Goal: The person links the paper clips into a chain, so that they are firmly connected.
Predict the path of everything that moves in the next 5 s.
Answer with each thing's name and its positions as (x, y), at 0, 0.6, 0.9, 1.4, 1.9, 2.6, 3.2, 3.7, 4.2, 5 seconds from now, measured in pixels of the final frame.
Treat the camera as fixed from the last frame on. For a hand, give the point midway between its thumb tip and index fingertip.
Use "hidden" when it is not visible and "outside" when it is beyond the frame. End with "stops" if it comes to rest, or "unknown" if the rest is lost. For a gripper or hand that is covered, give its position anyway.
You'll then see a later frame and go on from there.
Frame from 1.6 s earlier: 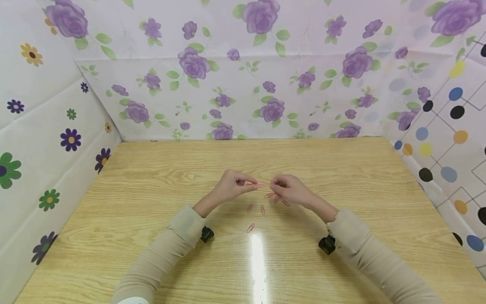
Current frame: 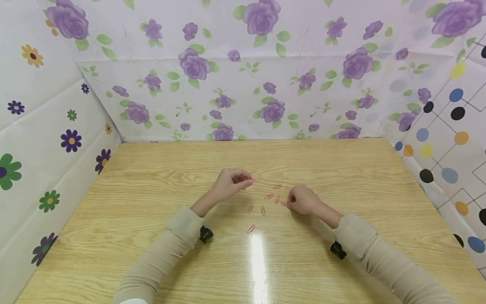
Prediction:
pink paper clip: (284, 203) (283, 198) (285, 194) (282, 189) (274, 186) (265, 181) (262, 184) (262, 185) stops
left hand: (250, 181) (249, 181) (249, 181) (249, 182) (251, 183) (253, 186) (254, 186) (253, 185) (252, 187) (257, 189)
right hand: (284, 204) (282, 199) (282, 193) (280, 188) (273, 185) (265, 182) (263, 183) (264, 186) stops

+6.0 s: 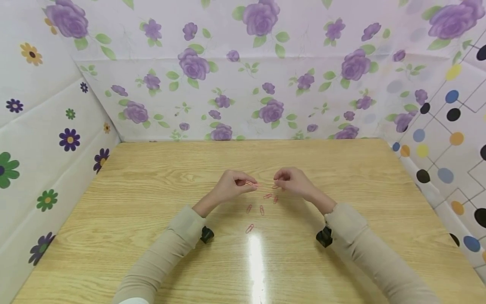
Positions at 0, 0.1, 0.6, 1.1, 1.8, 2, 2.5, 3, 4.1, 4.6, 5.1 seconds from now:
pink paper clip: (276, 187) (276, 187) (276, 187) (276, 186) (277, 184) (278, 184) (279, 183) (272, 185) (260, 184) stops
right hand: (271, 180) (272, 179) (274, 183) (270, 185) (272, 181) (273, 182) (276, 181) (271, 184) (260, 186) stops

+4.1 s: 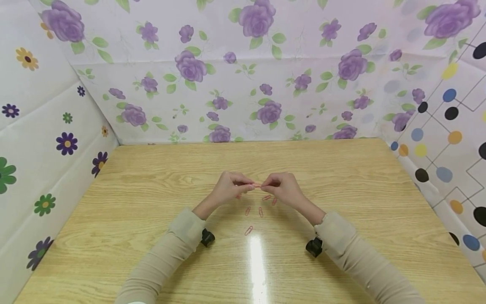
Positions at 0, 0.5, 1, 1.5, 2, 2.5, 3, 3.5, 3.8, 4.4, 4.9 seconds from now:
pink paper clip: (258, 186) (258, 185) (259, 184) (258, 183) (260, 183) (257, 183) (256, 183) (256, 182) (256, 182) (252, 176) (254, 177)
right hand: (258, 187) (259, 186) (261, 185) (260, 183) (262, 183) (257, 184) (258, 185) (267, 188) (270, 192) (271, 196) (273, 199)

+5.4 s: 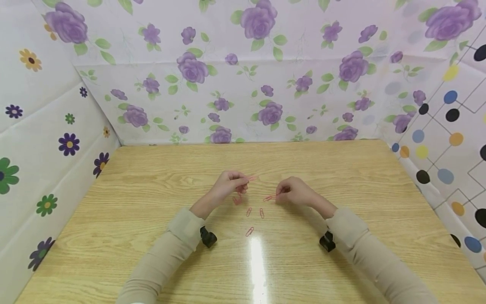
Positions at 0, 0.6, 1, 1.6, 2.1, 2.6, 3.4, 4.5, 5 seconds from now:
pink paper clip: (253, 178) (254, 184) (257, 190) hidden hidden hidden hidden hidden hidden
pink paper clip: (276, 197) (273, 194) (269, 192) (265, 192) (263, 191) (263, 191) (263, 193) (255, 188) hidden
left hand: (247, 180) (249, 185) (252, 190) (253, 190) (253, 189) (250, 186) (256, 192) (252, 187) (252, 187)
right hand: (272, 196) (272, 192) (268, 189) (264, 189) (264, 190) (264, 190) (264, 190) (265, 193) (262, 198)

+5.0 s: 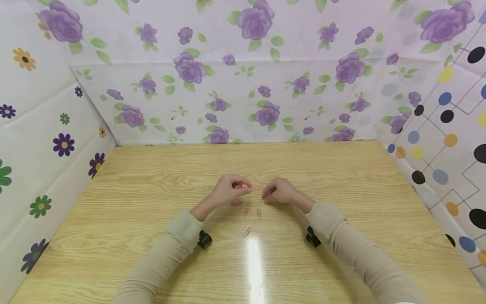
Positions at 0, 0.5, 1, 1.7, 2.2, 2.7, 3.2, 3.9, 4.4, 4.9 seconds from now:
pink paper clip: (264, 199) (267, 198) (268, 193) (271, 194) (269, 193) (267, 190) (262, 189) stops
right hand: (260, 198) (262, 196) (264, 191) (267, 191) (267, 192) (265, 191) (262, 190) (260, 190) (262, 189) (265, 189)

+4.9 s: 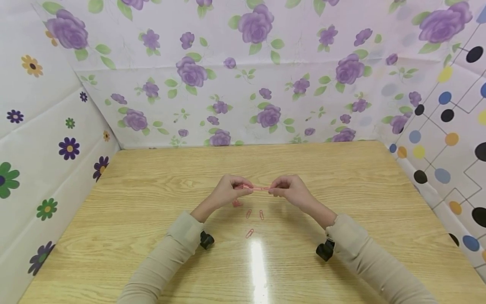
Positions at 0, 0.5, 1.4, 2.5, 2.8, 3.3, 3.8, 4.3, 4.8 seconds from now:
pink paper clip: (264, 189) (264, 190) (257, 190) (255, 187) (255, 185) hidden hidden hidden hidden
right hand: (266, 189) (265, 191) (259, 192) (261, 201) (259, 208) (257, 213) (259, 216) (261, 214) (266, 213)

